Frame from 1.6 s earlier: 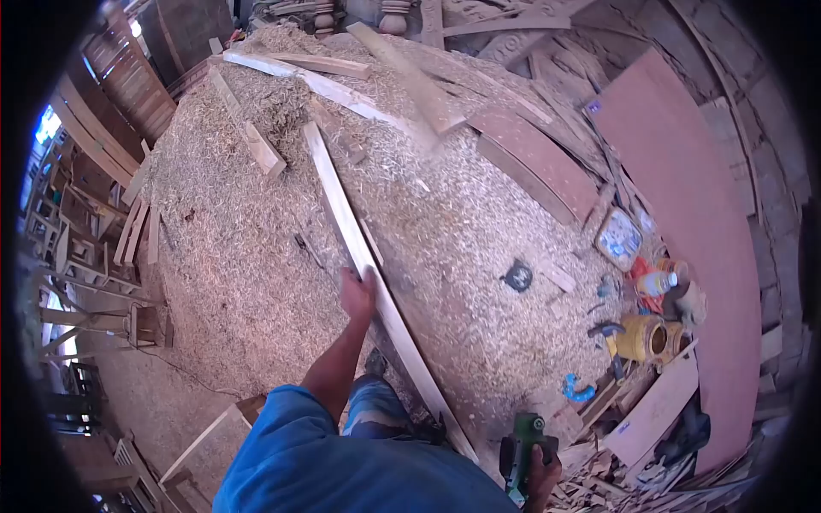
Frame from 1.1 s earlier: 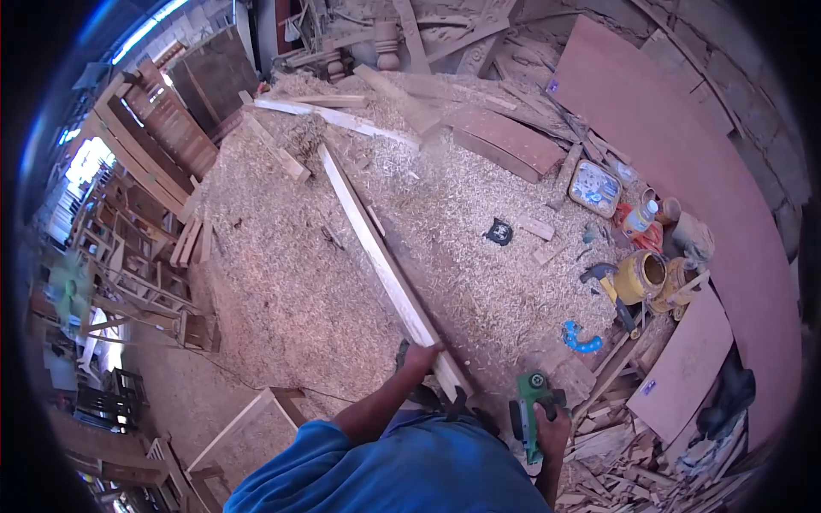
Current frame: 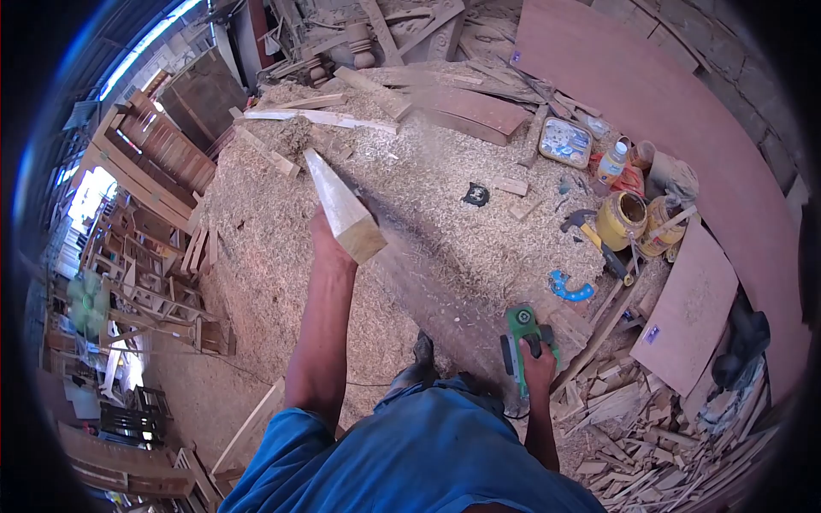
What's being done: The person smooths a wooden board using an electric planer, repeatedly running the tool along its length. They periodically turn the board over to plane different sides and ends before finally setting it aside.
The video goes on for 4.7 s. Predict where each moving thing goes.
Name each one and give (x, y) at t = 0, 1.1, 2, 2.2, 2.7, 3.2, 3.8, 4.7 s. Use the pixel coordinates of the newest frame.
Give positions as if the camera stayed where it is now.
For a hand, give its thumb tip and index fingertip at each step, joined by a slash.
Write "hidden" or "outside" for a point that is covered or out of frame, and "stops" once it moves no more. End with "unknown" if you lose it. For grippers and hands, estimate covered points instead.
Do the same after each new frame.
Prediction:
long wooden board: (339, 205) (344, 267) (322, 227) (327, 221) (331, 206) (338, 218) (376, 240) (374, 239)
left hand: (332, 199)/(343, 190) (356, 293)/(374, 300) (295, 211)/(326, 206) (302, 202)/(324, 197) (305, 193)/(324, 173) (327, 205)/(352, 206) (430, 293)/(408, 287) (433, 303)/(402, 296)
right hand: (522, 342)/(532, 347) (518, 356)/(536, 348) (520, 352)/(537, 346) (520, 353)/(537, 346) (519, 351)/(535, 345) (520, 352)/(538, 346) (523, 348)/(528, 348) (511, 354)/(514, 359)

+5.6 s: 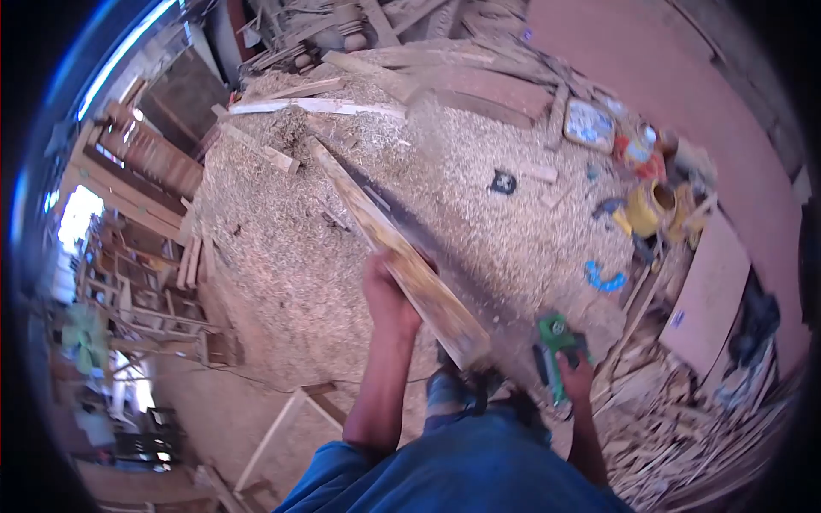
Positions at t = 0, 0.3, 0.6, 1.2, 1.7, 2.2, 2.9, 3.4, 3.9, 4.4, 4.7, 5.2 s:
long wooden board: (391, 246) (357, 243) (340, 230) (332, 225) (406, 240) (385, 231) (396, 233) (418, 263) (422, 264) (419, 255) (422, 257) (433, 261)
green electric planer: (559, 355) (559, 353) (560, 352) (566, 359) (566, 359) (566, 359) (567, 362) (558, 366) (519, 360) (508, 340) (482, 310) (502, 328)
left hand: (388, 253)/(407, 245) (341, 214)/(365, 211) (337, 212)/(355, 188) (319, 198)/(343, 183) (436, 250)/(455, 259) (417, 243)/(377, 234) (406, 229)/(374, 225) (404, 224)/(378, 212) (404, 222)/(378, 214) (403, 225)/(377, 214) (408, 225)/(378, 214) (410, 220)/(382, 212)
right hand: (559, 356)/(571, 352) (558, 355)/(572, 352) (561, 357)/(573, 356) (535, 348)/(544, 335) (494, 326)/(493, 318) (493, 355)/(505, 337) (555, 339)/(563, 332) (550, 368)/(557, 366) (505, 376)/(521, 371) (490, 353)/(505, 343) (463, 315)/(475, 309) (480, 339)/(495, 327)

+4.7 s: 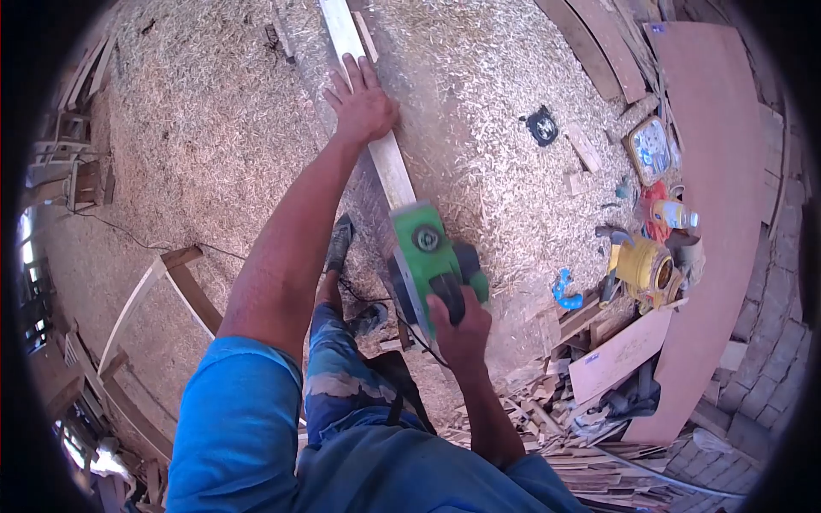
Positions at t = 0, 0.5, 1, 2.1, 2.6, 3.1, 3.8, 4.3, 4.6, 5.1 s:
long wooden board: (381, 147) (389, 157) (386, 166) (377, 142) (360, 83) (360, 83) (384, 168) (388, 164) (377, 125) (376, 114)
green electric planer: (434, 267) (446, 299) (456, 340) (420, 236) (388, 133) outside (363, 84) (359, 64) (342, 16) outside
left hand: (394, 99)/(359, 60) (399, 94)/(362, 58) (401, 97)/(355, 58) (401, 88)/(359, 60) (307, 98)/(295, 89) (308, 153)/(320, 121) (400, 280)/(424, 259) (420, 310)/(438, 297) (421, 305)/(429, 296) (420, 306)/(429, 293)
right hand: (431, 297)/(448, 292) (439, 337)/(460, 323) (450, 379)/(469, 372) (410, 258)/(432, 257) (361, 113)/(394, 124) outside (343, 40)/(366, 52) (336, 16)/(362, 33) outside outside

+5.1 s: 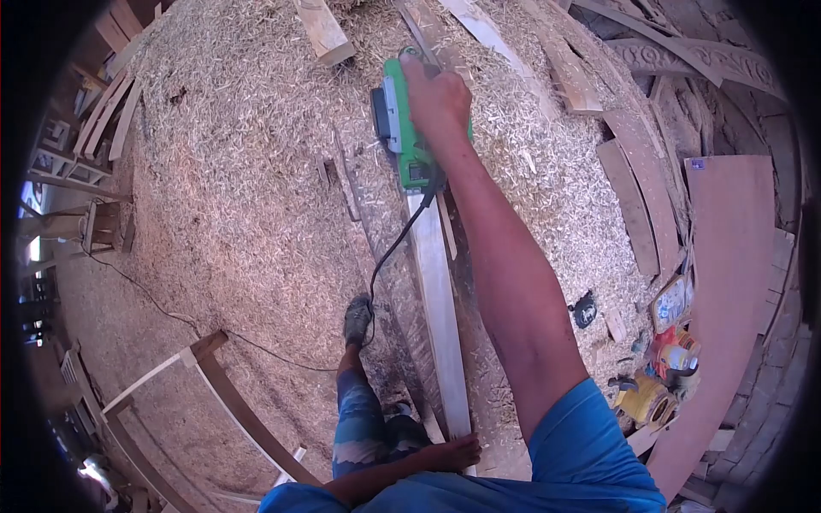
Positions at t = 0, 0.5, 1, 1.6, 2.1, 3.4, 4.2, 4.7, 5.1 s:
long wooden board: (434, 276) (437, 315) (444, 389) (515, 460) (499, 429) (451, 353) (446, 336) (450, 315) (445, 292)
green electric planer: (416, 122) (473, 322) outside outside outside outside (492, 480) (495, 449) (494, 409)
left hand: (465, 460)/(473, 452) (463, 452)/(460, 439) (490, 488)/(462, 485) outside/(586, 496) (556, 497)/(580, 485) (485, 389)/(452, 381) (494, 311)/(461, 266) (506, 317)/(453, 264) (500, 314)/(453, 261)
right hand: (403, 58)/(421, 98) (486, 313)/(490, 298) outside outside outside outside (480, 504)/(494, 498) (480, 473)/(496, 468) (482, 429)/(495, 425)

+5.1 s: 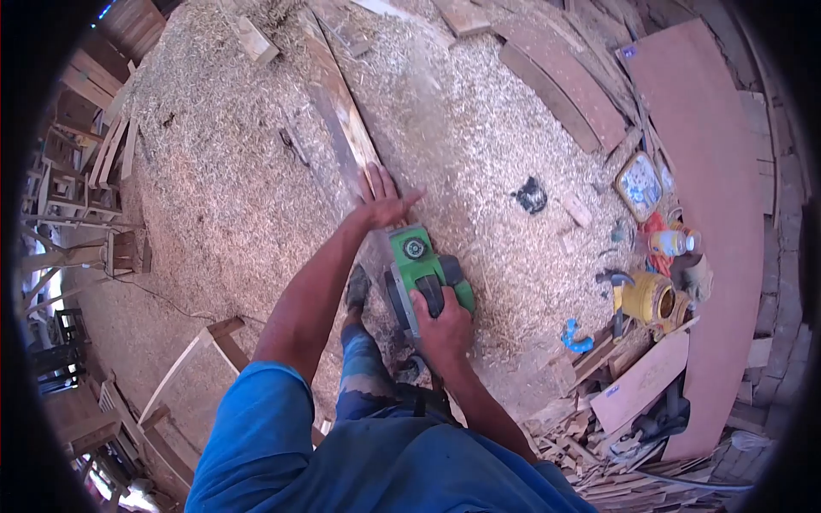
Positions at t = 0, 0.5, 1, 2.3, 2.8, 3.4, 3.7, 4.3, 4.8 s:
long wooden board: (382, 199) (382, 194) (382, 194) (382, 194) (382, 194) (385, 198) (396, 226) (387, 208) (391, 222)
green electric planer: (425, 276) (397, 218) (419, 275) (364, 144) (324, 65) (412, 277) (461, 399) (437, 353) (424, 308)
left hand: (424, 199)/(381, 171) (337, 284)/(341, 289) (454, 406)/(453, 398) (329, 262)/(323, 254) (306, 228)/(301, 209) (376, 160)/(354, 132) (384, 176)/(359, 136) (379, 176)/(360, 136) (379, 172)/(364, 152)
right hand: (413, 295)/(435, 298) (383, 235)/(407, 238) (402, 273)/(424, 272) (350, 132)/(376, 141) (307, 40)/(333, 46) (401, 286)/(427, 272) (444, 429)/(467, 423) (405, 387)/(430, 384) (376, 326)/(408, 319)

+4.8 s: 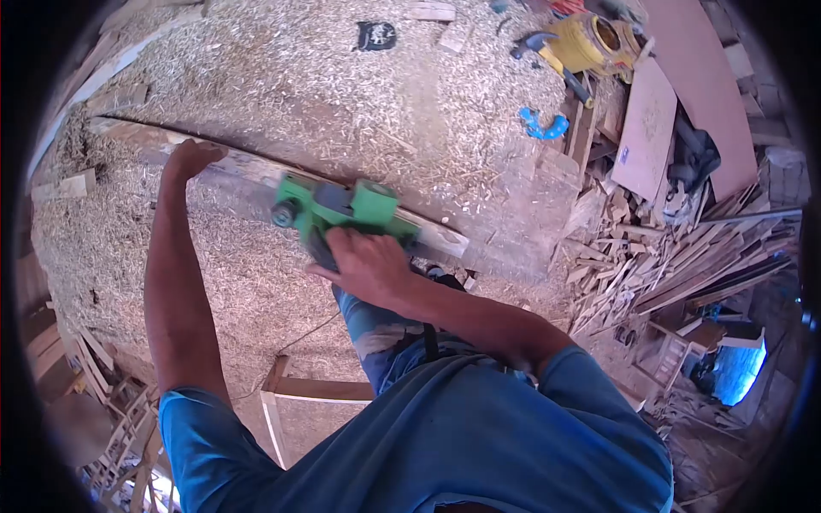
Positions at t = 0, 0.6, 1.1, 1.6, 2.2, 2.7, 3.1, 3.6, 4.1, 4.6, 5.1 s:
long wooden board: (269, 174) (289, 182) (249, 167) (226, 159) (296, 187) (299, 187) (249, 175) (256, 177) (287, 182) (242, 171) (195, 158)
green electric planer: (340, 218) (465, 275) (327, 218) (179, 162) (415, 219) (475, 235) (328, 175) (282, 162) (484, 244) (360, 191) (230, 147)
left hand: (225, 151)/(207, 150) (221, 153)/(202, 152) (210, 139)/(191, 157) (215, 268)/(224, 268) (230, 163)/(222, 167) (230, 167)/(214, 170) (227, 167)/(216, 174) (220, 171)/(218, 173) (226, 172)/(220, 172) (225, 170)/(218, 172) (212, 183)/(215, 215)
right hand: (312, 275)/(337, 241) (458, 327)/(480, 303) (302, 281)/(327, 255) (144, 207)/(164, 184) (426, 235)/(430, 204) (511, 228)/(499, 224) (339, 137)/(350, 153) (277, 118)/(297, 137) (522, 241)/(510, 235) (386, 163)/(393, 170) (232, 107)/(254, 122)

